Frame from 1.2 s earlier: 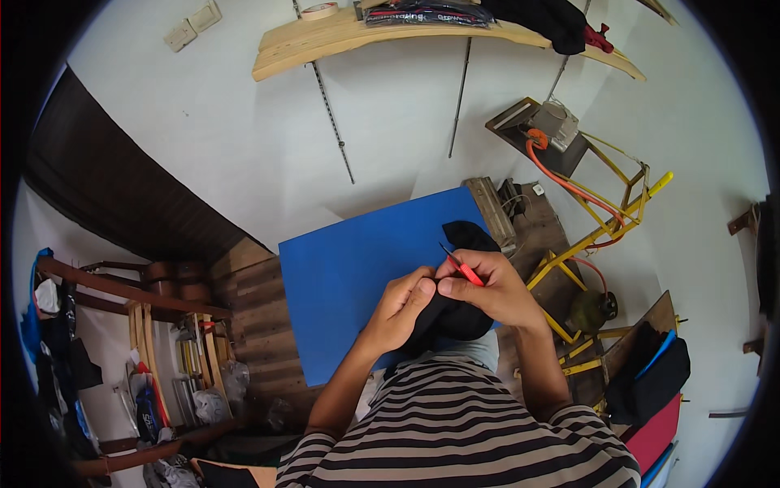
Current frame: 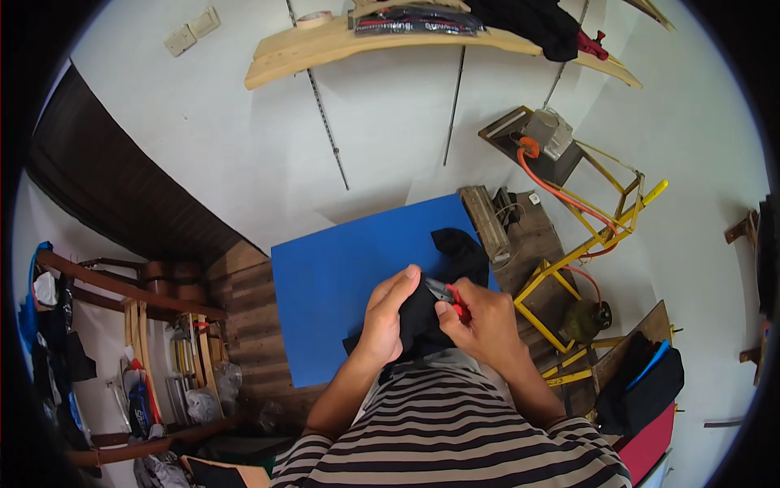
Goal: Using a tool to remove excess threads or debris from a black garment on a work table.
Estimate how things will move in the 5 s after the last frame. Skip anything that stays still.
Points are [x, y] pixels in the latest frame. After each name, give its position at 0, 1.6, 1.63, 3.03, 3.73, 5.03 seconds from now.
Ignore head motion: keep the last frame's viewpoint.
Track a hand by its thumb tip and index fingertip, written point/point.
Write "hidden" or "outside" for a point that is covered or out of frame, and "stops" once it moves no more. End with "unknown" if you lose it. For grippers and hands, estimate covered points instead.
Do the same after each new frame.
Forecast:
black garment: [429, 305] [475, 277] [474, 277] [466, 295] [468, 284] [464, 275]
red thread snips: [448, 295] [484, 281] [482, 280] [495, 250] [494, 226] [479, 268]
left hand: [411, 267]/[422, 282] [452, 224]/[462, 248] [450, 224]/[461, 248] [451, 243]/[454, 266] [446, 265]/[462, 275] [447, 239]/[460, 255]
right hand: [439, 306]/[461, 304] [478, 293]/[494, 280] [477, 294]/[494, 281] [473, 260]/[478, 260] [478, 231]/[482, 234] [471, 277]/[485, 259]

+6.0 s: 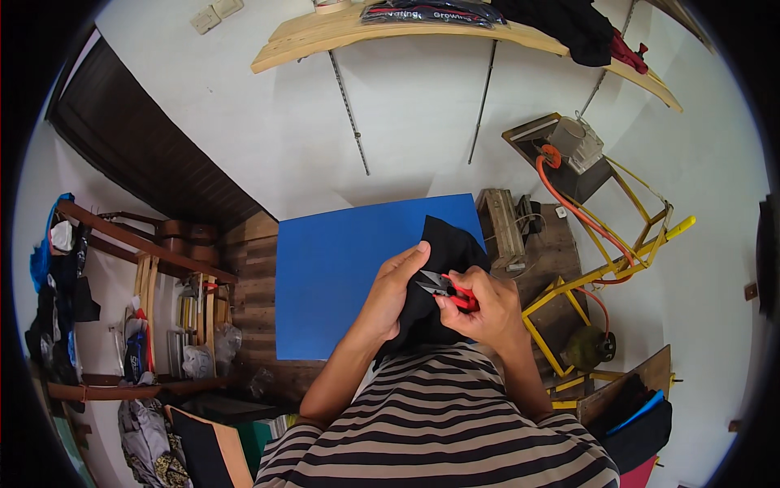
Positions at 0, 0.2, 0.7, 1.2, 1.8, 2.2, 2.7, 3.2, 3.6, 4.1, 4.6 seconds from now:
black garment: [429, 293] [429, 294] [434, 279] [435, 275] [433, 282] [437, 303] [440, 297] [433, 300] [424, 303] [424, 294] [423, 287]
red thread snips: [447, 288] [444, 292] [441, 296] [440, 298] [476, 282] [496, 251] [516, 228] [528, 227] [532, 223] [528, 204] [529, 200]
left hand: [423, 242]/[437, 261] [424, 240]/[438, 259] [417, 234]/[438, 243] [417, 225]/[436, 237] [421, 230]/[440, 242] [433, 274]/[432, 287] [427, 291]/[415, 281] [405, 292]/[392, 290] [398, 290]/[391, 285] [410, 298]/[393, 298] [380, 271]/[371, 290]
right hand: [441, 296]/[458, 280] [438, 302]/[452, 282] [436, 304]/[450, 288] [434, 301]/[448, 288] [438, 290]/[460, 259] [460, 260]/[474, 254] [474, 233]/[493, 240] [488, 224]/[502, 232] [492, 220]/[506, 228] [491, 200]/[504, 206] [493, 195]/[507, 201]

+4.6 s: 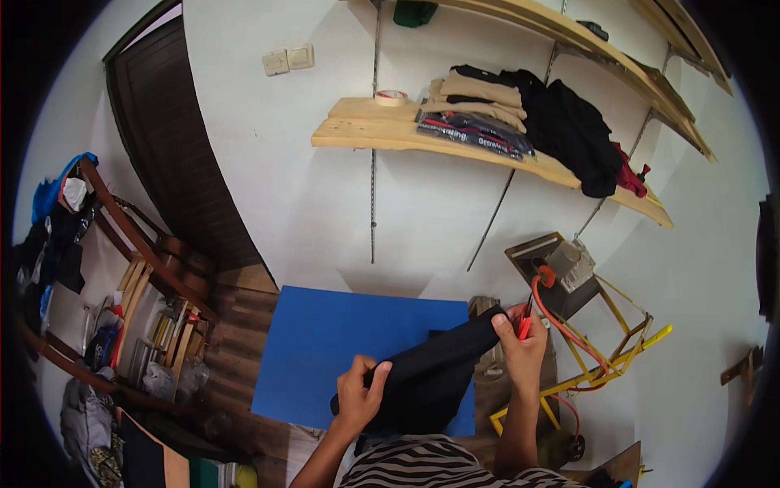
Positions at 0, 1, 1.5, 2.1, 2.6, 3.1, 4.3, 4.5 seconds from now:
black garment: [424, 382] [419, 379] [381, 378] [372, 385] [364, 380] [366, 372] [380, 381] [374, 377]
red thread snips: [525, 322] [475, 311] [411, 362] [399, 378] [391, 373] [387, 372] [431, 337] [421, 328]
left hand: [387, 362]/[374, 376] [370, 369]/[398, 353] [346, 366]/[378, 349] [344, 373]/[378, 359] [341, 366]/[373, 353] [343, 360]/[374, 350] [346, 399]/[355, 389] [326, 389]/[360, 378]
right hand: [498, 315]/[507, 321] [469, 311]/[476, 310] [398, 365]/[418, 357] [385, 379]/[405, 376] [378, 373]/[397, 372] [374, 372]/[393, 373] [410, 331]/[415, 341] [400, 326]/[406, 336]

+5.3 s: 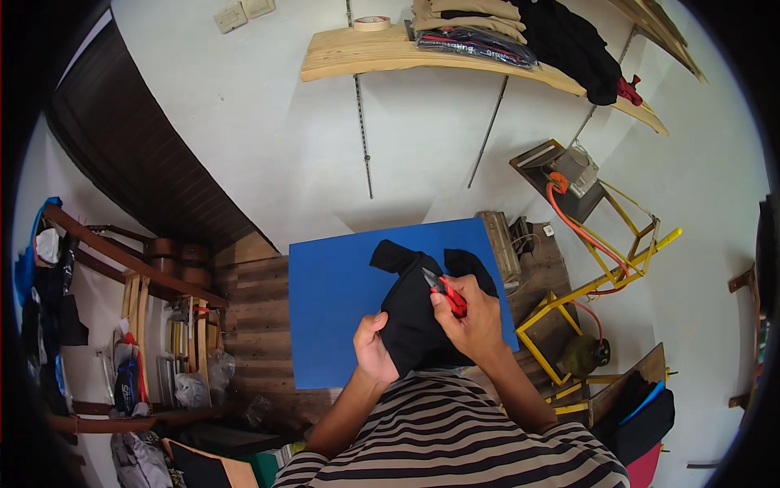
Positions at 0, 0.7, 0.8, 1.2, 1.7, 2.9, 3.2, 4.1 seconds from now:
black garment: [418, 317] [420, 312] [420, 311] [417, 310] [414, 309] [445, 325] [461, 326] [426, 334]
red thread snips: [446, 292] [449, 290] [448, 288] [440, 297] [439, 295] [492, 290] [509, 281] [454, 305]
left hand: [380, 313]/[415, 291] [383, 308]/[418, 292] [384, 308]/[420, 290] [380, 306]/[418, 285] [386, 304]/[419, 288] [410, 315]/[434, 304] [427, 341]/[424, 340] [397, 329]/[423, 301]
right hand: [432, 299]/[450, 282] [435, 297]/[454, 286] [434, 296]/[453, 286] [426, 301]/[444, 292] [423, 301]/[443, 291] [472, 285]/[478, 295] [490, 279]/[496, 293] [440, 310]/[460, 298]

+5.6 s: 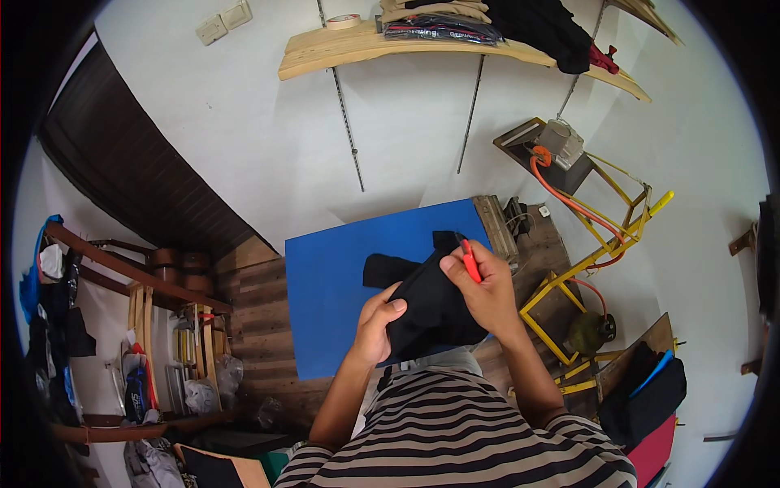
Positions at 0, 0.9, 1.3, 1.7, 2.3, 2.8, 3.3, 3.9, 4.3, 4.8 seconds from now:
black garment: [431, 307] [430, 311] [421, 316] [428, 313] [431, 312] [423, 310] [421, 302] [437, 292] [422, 290] [418, 291]
red thread snips: [468, 257] [467, 250] [452, 280] [457, 280] [457, 282] [445, 285] [453, 273] [473, 233] [455, 231] [441, 258]
left hand: [400, 301]/[421, 280] [392, 315]/[418, 285] [385, 311]/[411, 280] [392, 310]/[419, 278] [400, 311]/[425, 279] [396, 300]/[421, 272] [389, 290]/[414, 262] [401, 294]/[416, 274] [378, 288]/[406, 267] [383, 282]/[410, 260]
right hand: [446, 260]/[455, 268] [451, 249]/[463, 251] [439, 289]/[455, 272] [444, 285]/[463, 275] [442, 289]/[464, 281] [430, 290]/[452, 281] [431, 277]/[450, 256] [453, 234]/[470, 245] [436, 234]/[452, 234] [426, 262]/[447, 264]

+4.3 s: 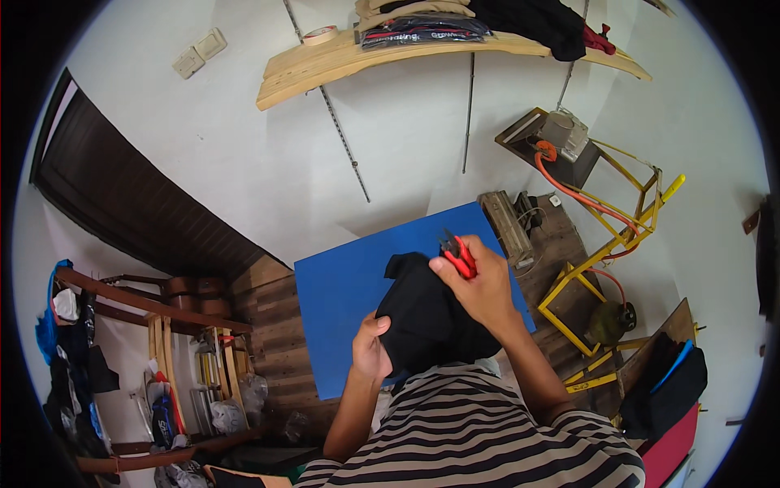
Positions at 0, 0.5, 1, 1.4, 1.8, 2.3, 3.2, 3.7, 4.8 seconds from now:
black garment: [428, 318] [423, 321] [417, 326] [417, 327] [430, 322] [444, 328] [420, 328] [415, 321] [427, 311]
red thread snips: [457, 255] [445, 285] [434, 299] [430, 313] [472, 285] [475, 266] [447, 291] [436, 287] [452, 295]
left hand: [382, 321]/[410, 294] [386, 316]/[413, 289] [388, 317]/[413, 288] [391, 318]/[414, 292] [392, 327]/[417, 291] [403, 339]/[417, 320] [383, 322]/[406, 286] [386, 311]/[407, 280] [399, 314]/[425, 283]
right hand: [437, 261]/[454, 257] [429, 291]/[452, 289] [420, 307]/[440, 301] [418, 317]/[437, 318] [449, 296]/[454, 296] [452, 272]/[472, 279] [434, 300]/[449, 289] [425, 295]/[442, 292] [438, 304]/[452, 301]

